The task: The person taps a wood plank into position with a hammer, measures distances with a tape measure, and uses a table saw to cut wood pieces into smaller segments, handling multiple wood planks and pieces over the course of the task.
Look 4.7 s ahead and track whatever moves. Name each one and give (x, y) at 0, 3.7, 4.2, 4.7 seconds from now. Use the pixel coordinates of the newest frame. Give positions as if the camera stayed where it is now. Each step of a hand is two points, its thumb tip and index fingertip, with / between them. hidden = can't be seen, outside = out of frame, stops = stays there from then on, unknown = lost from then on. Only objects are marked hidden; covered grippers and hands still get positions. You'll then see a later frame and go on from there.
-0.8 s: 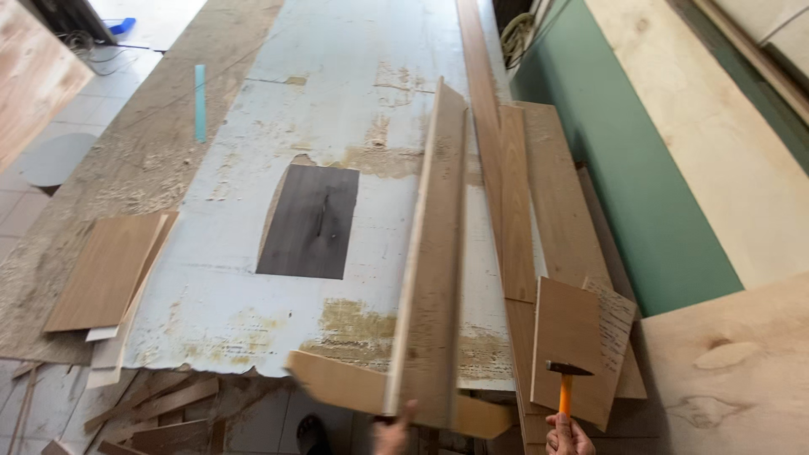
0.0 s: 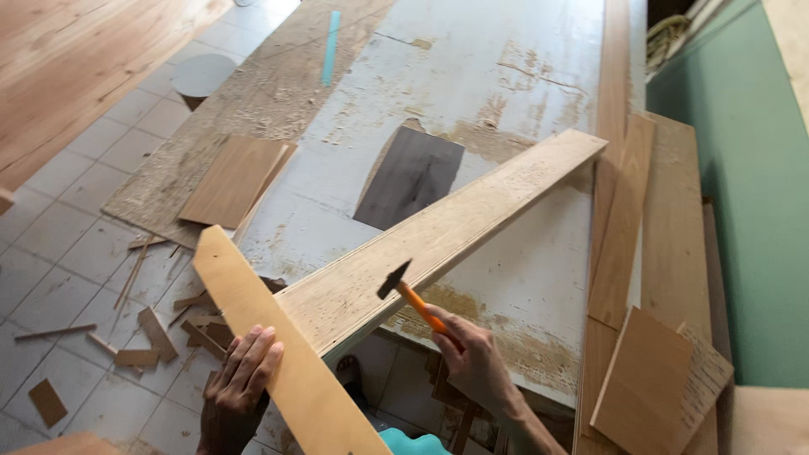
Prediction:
T-shaped wooden saw fence: (423, 246) hidden hidden (464, 207)
orange-handled hammer: (416, 301) (478, 329) (481, 293) (471, 280)
right hand: (439, 345)/(434, 315) (464, 349)/(476, 353) (470, 312)/(478, 317) (457, 297)/(465, 298)

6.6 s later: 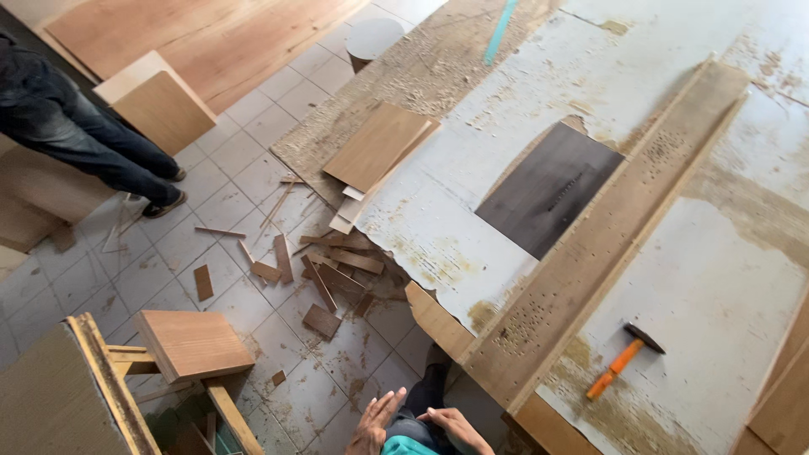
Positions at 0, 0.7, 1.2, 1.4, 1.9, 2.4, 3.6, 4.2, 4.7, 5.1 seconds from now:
black tape measure: hidden (449, 314) (424, 269) (406, 240) (456, 176) (486, 173) stops
left hand: (390, 436)/(405, 397) (437, 320)/(449, 296) (431, 276)/(422, 269) (411, 247)/(409, 249) (466, 181)/(460, 184) (496, 178)/(490, 181) stops
right hand: (425, 417)/(414, 426) (457, 301)/(444, 297) (436, 278)/(440, 286) (478, 286)/(480, 291) (558, 326)/(583, 336) (572, 326)/(582, 335) (569, 328)/(575, 332) stops

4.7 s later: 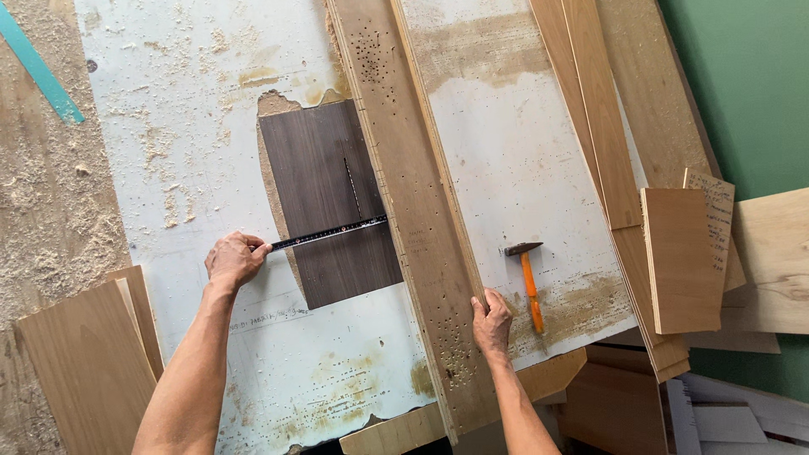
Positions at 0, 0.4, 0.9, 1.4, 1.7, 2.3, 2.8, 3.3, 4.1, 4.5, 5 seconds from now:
orange-handled hammer: (530, 283) (530, 283) (530, 283) (531, 282) (527, 278) (488, 403) (477, 388) (503, 363) (406, 32) (389, 46) (393, 46)
black tape measure: (249, 250) (250, 250) (288, 331) (296, 390) stops
left hand: (265, 253)/(265, 253) (266, 255)/(266, 255) (309, 331)/(287, 315) (436, 441)/(414, 392) (453, 446)/(463, 396) (453, 422)/(457, 390) (451, 424)/(456, 391) (482, 421)/(455, 372) (448, 241)/(441, 216) (448, 241)/(438, 219) unknown
right hand: (477, 303)/(480, 299) (476, 303)/(480, 299) (472, 301)/(479, 291) (522, 310)/(538, 294) (532, 306)/(536, 302) (491, 440)/(499, 414) (487, 431)/(483, 407) (507, 392)/(512, 367) (406, 67)/(413, 35) (394, 72)/(393, 36) (401, 76)/(394, 45)

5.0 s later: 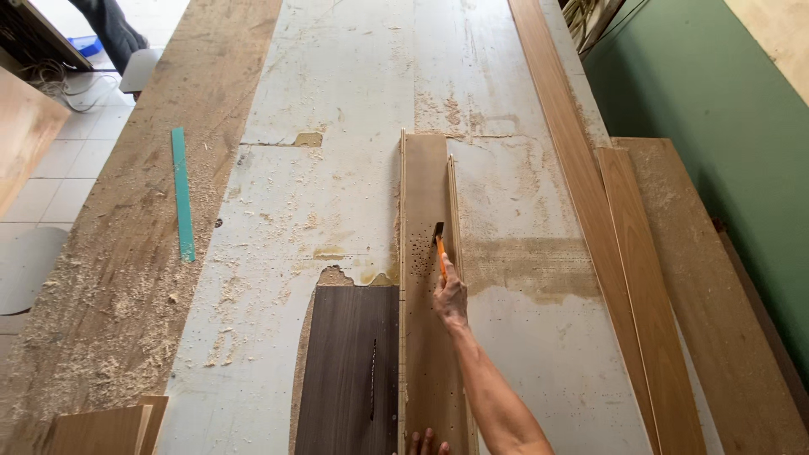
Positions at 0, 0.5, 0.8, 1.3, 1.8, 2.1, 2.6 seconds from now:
orange-handled hammer: (441, 257) (445, 428) outside stops
right hand: (442, 282)/(442, 257) outside/(454, 431) outside outside outside outside outside

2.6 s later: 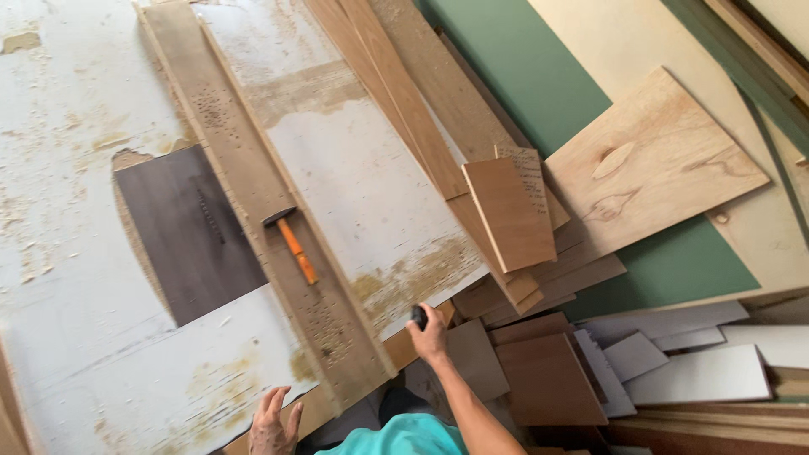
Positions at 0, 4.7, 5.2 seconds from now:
black tape measure: (420, 317) (439, 278) (439, 278)
wide brown wood-grain panel: hidden (92, 404) (56, 407)
left hand: (307, 401)/(295, 379) (130, 445)/outside (93, 447)/outside
right hand: (410, 329)/(415, 311) (356, 424)/(366, 417) unknown

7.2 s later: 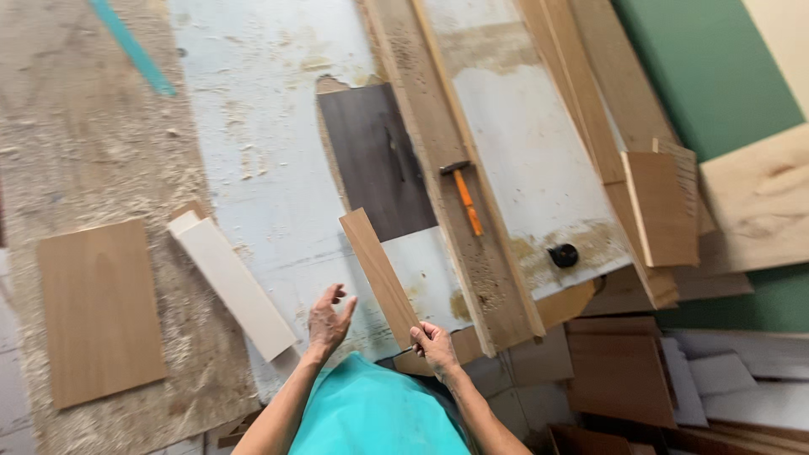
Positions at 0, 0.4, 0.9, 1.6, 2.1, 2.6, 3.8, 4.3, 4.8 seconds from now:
narrow brown wood strip: (380, 278) (429, 270) (444, 255) (437, 241) (430, 223) (419, 192) (393, 117) (383, 88) (364, 35)
left hand: (356, 302)/(344, 287) (430, 306)/(424, 282) (445, 303)/(427, 263) (439, 296)/(430, 253) (434, 276)/(423, 237) (396, 265)/(376, 231) (370, 261)/(350, 228) (370, 261)/(349, 227) (368, 249)/(348, 224)
right hand: (409, 331)/(408, 339) (456, 334)/(463, 321) (474, 339)/(474, 318) (467, 306)/(450, 284) (461, 283)/(444, 263) (448, 260)/(438, 235) (424, 185)/(411, 160) (412, 152)/(399, 128) (387, 103)/(382, 80)

